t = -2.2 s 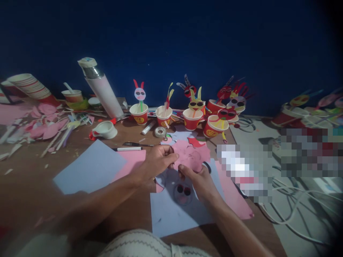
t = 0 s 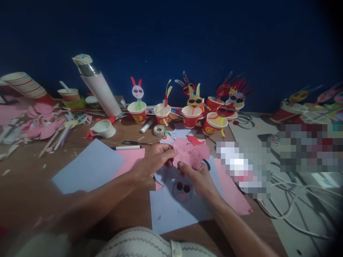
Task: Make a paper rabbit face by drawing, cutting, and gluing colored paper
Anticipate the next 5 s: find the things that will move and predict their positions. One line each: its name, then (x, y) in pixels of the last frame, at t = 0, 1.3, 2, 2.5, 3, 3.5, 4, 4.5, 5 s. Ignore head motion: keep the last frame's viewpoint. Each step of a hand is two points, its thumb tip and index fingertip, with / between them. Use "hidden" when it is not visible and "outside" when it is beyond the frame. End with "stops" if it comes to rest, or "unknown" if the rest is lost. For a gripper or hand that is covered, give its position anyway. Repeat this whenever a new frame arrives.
pink paper sheet with drawn outlines: (189, 153) (188, 153) (178, 138) (169, 128) (153, 113) (151, 112) (163, 118) stops
black-handled scissors: (206, 164) (206, 164) (194, 162) (191, 159) (190, 163) (165, 162) (167, 159) (166, 158) (164, 157)
left hand: (177, 152)/(174, 159) (175, 153)/(173, 157) (164, 140)/(162, 144) (155, 131)/(152, 136) (140, 119)/(139, 126) (138, 119)/(138, 127) (145, 124)/(145, 133) stops
right hand: (180, 162)/(181, 171) (179, 162)/(181, 174) (196, 160)/(194, 156) (198, 164)/(195, 158) (192, 167)/(189, 156) (165, 188)/(162, 164) (167, 179)/(162, 162) (165, 176)/(163, 161) (161, 175)/(164, 162)

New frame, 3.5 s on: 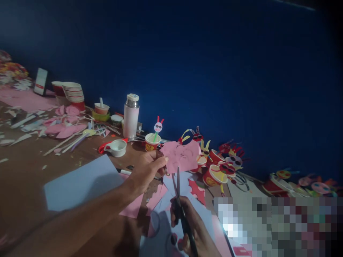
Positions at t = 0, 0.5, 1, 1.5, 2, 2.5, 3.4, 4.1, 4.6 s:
pink paper sheet with drawn outlines: (181, 156) (187, 163) (188, 163) (187, 164) (187, 164) (186, 164) (186, 164) (188, 169) (188, 169)
left hand: (169, 158)/(166, 164) (172, 163)/(168, 170) (173, 164)/(170, 171) (173, 164)/(171, 171) (172, 165)/(170, 171) (172, 165)/(170, 170) (172, 164)/(169, 171) (174, 168)/(172, 174) (175, 168)/(171, 173)
right hand: (175, 236)/(173, 206) (177, 225)/(174, 204) (176, 222)/(175, 204) (176, 219)/(175, 205) (180, 220)/(174, 207) (175, 219)/(173, 205) (178, 218)/(172, 203) (183, 218)/(173, 204) (180, 216)/(175, 202)

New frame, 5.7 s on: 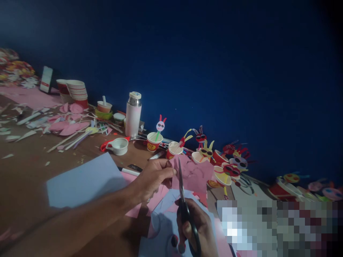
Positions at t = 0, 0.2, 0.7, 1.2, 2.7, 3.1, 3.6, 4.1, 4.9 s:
pink paper sheet with drawn outlines: (193, 176) (193, 176) (196, 179) (196, 180) (193, 182) (193, 187) (192, 187) (197, 194) (187, 193)
left hand: (175, 171)/(172, 176) (176, 172)/(174, 175) (178, 176)/(178, 178) (179, 177)/(176, 178) (176, 176)/(172, 177) (176, 178)/(172, 178) (175, 179)/(172, 178) (173, 183)/(172, 182) (175, 187)/(172, 184)
right hand: (183, 221)/(176, 205) (184, 221)/(176, 205) (187, 223)/(176, 206) (189, 223)/(176, 207) (181, 220)/(176, 205) (183, 221)/(177, 207) (184, 223)/(176, 209) (187, 228)/(184, 223) (191, 229)/(180, 213)

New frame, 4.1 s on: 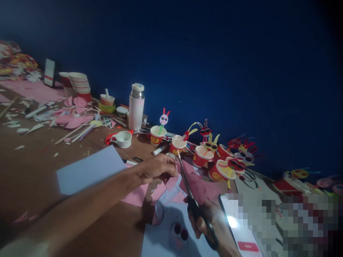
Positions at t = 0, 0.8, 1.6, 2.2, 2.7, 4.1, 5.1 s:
pink paper sheet with drawn outlines: (201, 186) (191, 185) (176, 192) stops
black-handled scissors: (192, 199) (192, 200) (193, 200) (214, 218) (221, 237) (223, 241) (203, 178)
small pink paper strip: hidden hidden (179, 171) (183, 183) (185, 197) (184, 208) (185, 176)
left hand: (177, 175)/(176, 174) (179, 178)/(176, 176) (178, 179)/(176, 177) (179, 191)/(180, 191) (181, 202)/(184, 202) (179, 215)/(180, 215) (188, 174)/(183, 177)
right hand: (191, 217)/(188, 212) (195, 219)/(184, 203) (193, 219)/(185, 203) (213, 247)/(206, 222) outside/(218, 238) outside/(218, 247) (192, 184)/(196, 176)

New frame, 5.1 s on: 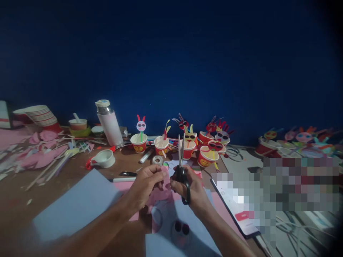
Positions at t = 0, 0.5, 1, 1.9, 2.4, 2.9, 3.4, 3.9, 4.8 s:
black-handled scissors: (181, 172) (179, 171) (181, 177) (170, 188) (170, 189) (170, 186) (190, 162) (187, 168) (186, 170)
small pink paper strip: (166, 176) (166, 176) (169, 177) (167, 194) (167, 197) (168, 194) (170, 169) (176, 177) (166, 170)
left hand: (168, 173)/(165, 177) (167, 172)/(165, 176) (166, 172)/(167, 175) (164, 196)/(168, 199) (165, 196)/(168, 199) (163, 198)/(169, 200) (170, 175)/(167, 177) (173, 182)/(172, 185) (167, 176)/(164, 179)
right hand: (171, 182)/(176, 171) (167, 186)/(174, 172) (178, 188)/(177, 174) (180, 203)/(175, 191) (182, 203)/(177, 192) (182, 198)/(177, 187) (182, 172)/(186, 163) (176, 180)/(183, 168) (182, 180)/(182, 173)

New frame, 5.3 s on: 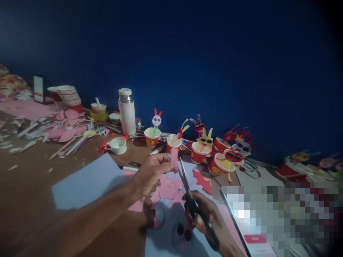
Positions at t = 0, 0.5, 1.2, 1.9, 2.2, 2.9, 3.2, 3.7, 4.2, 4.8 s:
black-handled scissors: (190, 200) (188, 199) (188, 200) (187, 199) (187, 199) (185, 201) stops
small pink paper strip: (174, 159) (177, 163) (177, 164) (177, 164) (178, 164) (175, 166) (175, 168) stops
right hand: (191, 218)/(184, 200) (189, 216)/(181, 200) (187, 215)/(180, 204) (183, 214)/(179, 202) (181, 213)/(178, 200) (179, 214)/(178, 205) (179, 213)/(177, 204) stops

